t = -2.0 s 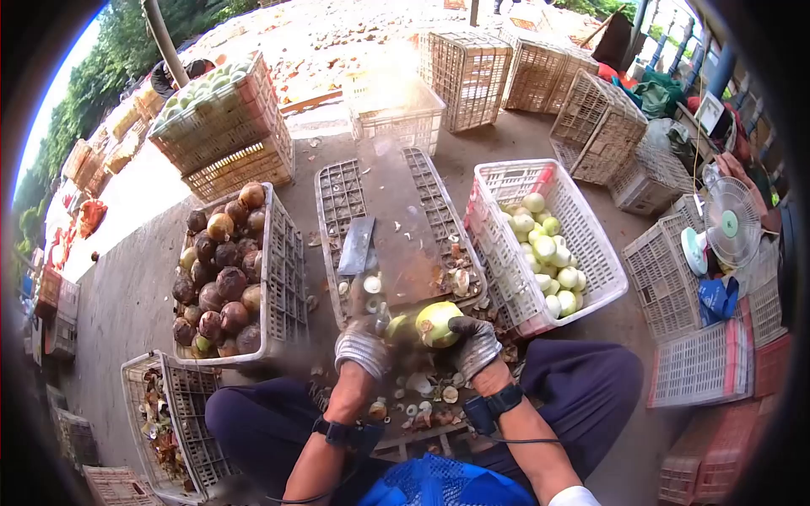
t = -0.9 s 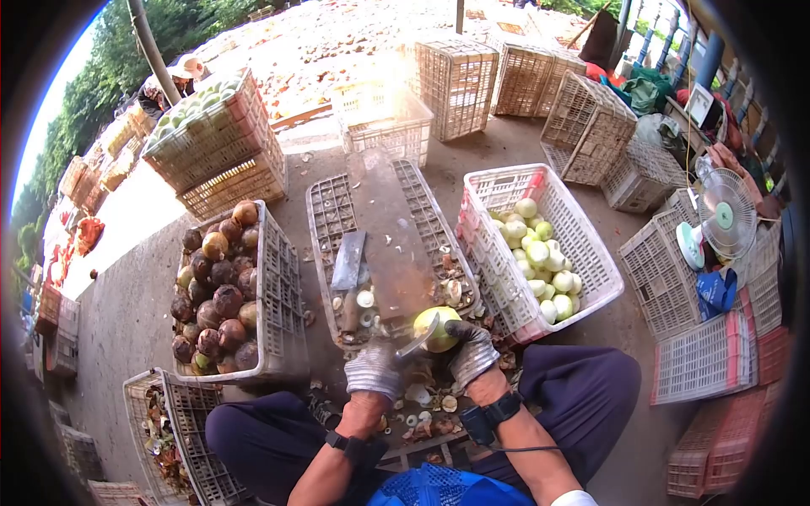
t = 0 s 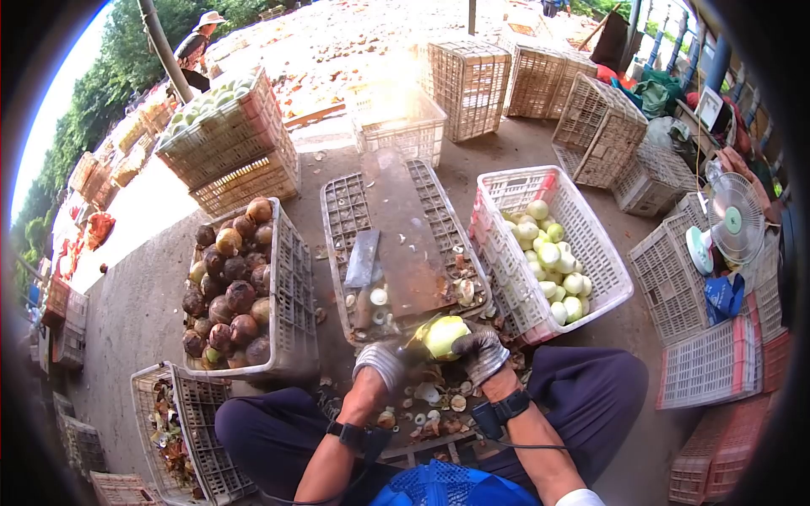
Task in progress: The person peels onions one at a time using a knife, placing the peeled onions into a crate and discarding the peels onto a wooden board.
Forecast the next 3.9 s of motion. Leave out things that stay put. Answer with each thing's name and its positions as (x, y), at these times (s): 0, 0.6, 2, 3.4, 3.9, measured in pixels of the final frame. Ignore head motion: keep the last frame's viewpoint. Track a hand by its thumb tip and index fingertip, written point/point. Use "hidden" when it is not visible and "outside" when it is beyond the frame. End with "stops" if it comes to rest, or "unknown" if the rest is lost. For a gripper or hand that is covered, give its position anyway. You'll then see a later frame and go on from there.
curved peeling knife: (410, 345) (417, 351) (380, 317) (387, 327) (389, 325)
pale green onion: (444, 338) (450, 335) (444, 333) (414, 349) (413, 340)
left hand: (422, 367)/(415, 355) (401, 362)/(400, 350) (397, 347)/(396, 347) (407, 342)/(407, 332) (413, 349)/(398, 325)
right hand: (454, 354)/(441, 326) (457, 350)/(446, 322) (441, 352)/(450, 313) (427, 363)/(424, 333) (429, 361)/(426, 335)

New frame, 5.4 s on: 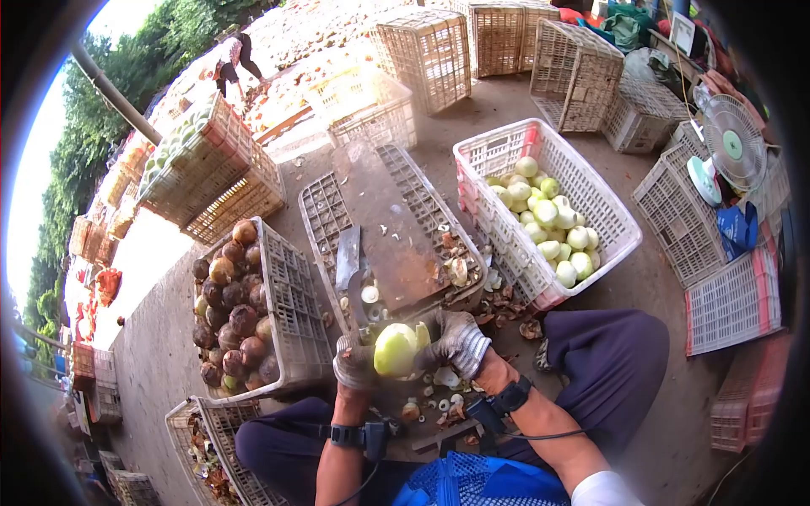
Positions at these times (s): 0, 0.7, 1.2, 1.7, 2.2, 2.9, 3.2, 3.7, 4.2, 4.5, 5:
curved peeling knife: (353, 310) (340, 307) (353, 318) (359, 302) (414, 290) (263, 291) hidden hidden hidden (235, 259) (247, 246)
pale green onion: (396, 349) (390, 333) (396, 336) (408, 321) (487, 297) hidden hidden hidden hidden hidden hidden
golden-skinned onion: (221, 269) (221, 269) (221, 269) (221, 269) (221, 269) (221, 269) (221, 269) (221, 269) (221, 269) (221, 269) (235, 259)
left hand: (396, 353)/(393, 338) (393, 347)/(392, 334) (403, 344)/(395, 327) (409, 336)/(403, 318) (424, 311)/(436, 309) (300, 322)/(295, 320) (198, 327)/(186, 324) (224, 257)/(219, 255) (227, 278)/(218, 279) (229, 275)/(226, 280) (252, 274)/(246, 268)
right hand: (416, 357)/(413, 339) (433, 348)/(425, 328) (450, 331)/(445, 315) (449, 351)/(449, 332) (493, 290)/(485, 285) (478, 263)/(472, 270) (414, 300)/(415, 301) (361, 324)/(368, 319) (343, 334)/(349, 328) (358, 344)/(364, 335) (340, 324)/(341, 315)

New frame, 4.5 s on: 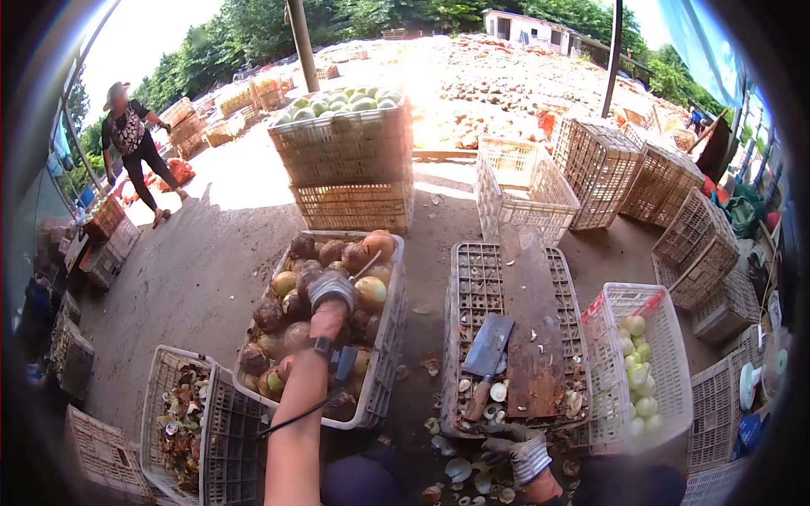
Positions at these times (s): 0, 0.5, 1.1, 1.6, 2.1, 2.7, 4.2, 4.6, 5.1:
curved peeling knife: (363, 268) (386, 265) (489, 316) (559, 403) (534, 450) (533, 455) (524, 449) (523, 445) (563, 464)
golden-skinned onion: (370, 292) (384, 279) (507, 363) (647, 473) (591, 493) (593, 481) (595, 487) (586, 503) (589, 488)
left hand: (348, 281)/(338, 281) (377, 297)/(371, 286) (473, 364)/(475, 329) (559, 464)/(554, 437) (542, 479)/(543, 473) (530, 488)/(522, 476) (509, 471)/(500, 468) (530, 494)/(541, 474) (556, 491)/(556, 466)
right hand: (490, 443)/(490, 433) (485, 418)/(483, 407) (521, 408)/(491, 403) (599, 472)/(584, 441) (542, 499)/(571, 444) (553, 489)/(569, 449) (571, 497)/(575, 453) outside/(570, 456) (572, 486)/(564, 453)

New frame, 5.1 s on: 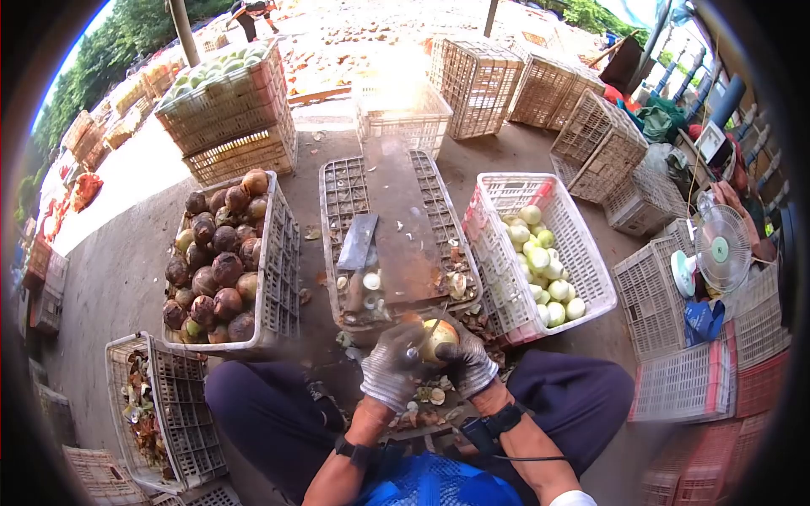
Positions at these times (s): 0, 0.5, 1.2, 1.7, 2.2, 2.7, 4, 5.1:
curved peeling knife: (429, 330) (432, 360) (440, 351) (444, 362) (415, 338) (404, 316) (439, 370) (421, 344)
golden-skinned onion: (438, 340) (467, 325) (471, 323) (485, 356) (471, 362) (457, 360) (477, 359) (472, 382)
left hand: (433, 362)/(419, 331) (420, 385)/(414, 375) (418, 370)/(413, 364) (431, 378)/(428, 370) (427, 386)/(418, 362) (416, 353)/(420, 348) (414, 375)/(412, 370) (442, 392)/(434, 365)
right hand: (442, 351)/(432, 321) (453, 342)/(468, 305) (453, 344)/(467, 308) (489, 372)/(472, 337) (478, 379)/(458, 345) (461, 378)/(447, 339) (492, 361)/(464, 346) (493, 385)/(460, 367)

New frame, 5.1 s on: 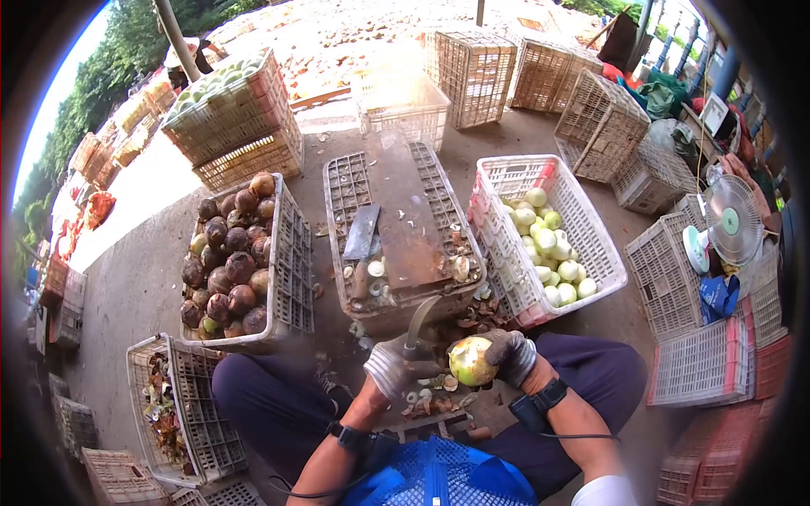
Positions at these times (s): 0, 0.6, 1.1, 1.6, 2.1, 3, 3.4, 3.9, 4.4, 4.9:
curved peeling knife: (418, 323) (421, 310) (421, 314) (405, 307) (436, 316) (356, 289) (428, 301) (446, 309) (434, 330) (439, 320)
golden-skinned onion: (472, 361) (449, 374) (452, 345) (438, 327) (452, 329) (451, 341) (454, 328) (467, 318) (467, 326) (463, 332)
left hand: (440, 369)/(433, 344) (420, 357)/(423, 337) (441, 357)/(440, 329) (432, 342)/(424, 320) (442, 352)/(431, 326) (370, 313)/(373, 309) (448, 347)/(435, 325) (457, 348)/(441, 333) (426, 342)/(422, 335) (436, 341)/(433, 315)
right hand: (492, 362)/(461, 346) (459, 381)/(437, 359) (460, 381)/(448, 317) (441, 354)/(445, 309) (458, 324)/(455, 313) (476, 336)/(453, 314) (474, 315)/(461, 309) (470, 322)/(463, 301) (480, 324)/(462, 309) (464, 346)/(455, 317)

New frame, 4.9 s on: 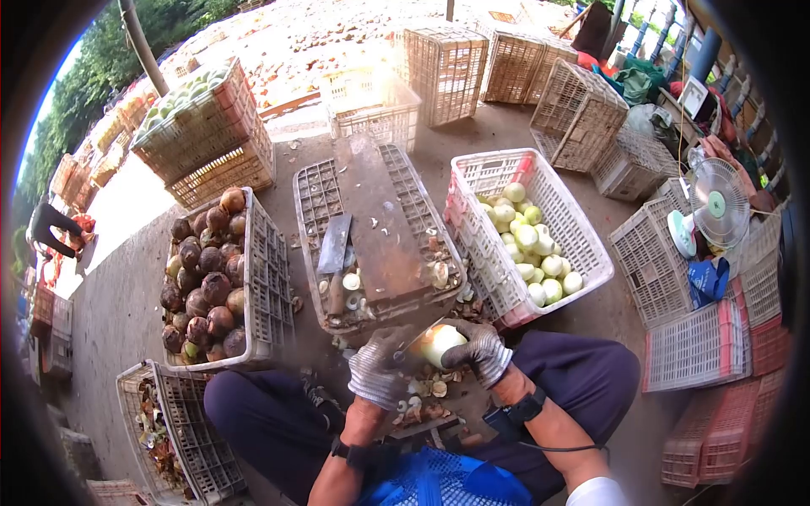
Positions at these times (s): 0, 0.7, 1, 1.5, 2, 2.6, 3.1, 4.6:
curved peeling knife: (418, 336) (395, 323) (358, 321) (358, 318) (373, 316) (374, 319) (394, 323) (432, 364)
golden-skinned onion: (444, 347) (432, 365) (436, 355) (415, 356) (428, 356) (448, 343) (428, 351) (465, 332)
left hand: (416, 359)/(411, 332) (390, 357)/(384, 339) (387, 350)/(384, 342) (384, 340)/(386, 327) (395, 344)/(391, 326) (384, 352)/(374, 344) (413, 358)/(406, 337) (406, 375)/(403, 371)
right hand: (446, 362)/(435, 330) (447, 395)/(420, 340) (454, 392)/(424, 330) (434, 388)/(424, 330) (418, 377)/(428, 329) (450, 376)/(441, 317) (434, 384)/(424, 323) (469, 353)/(459, 317)

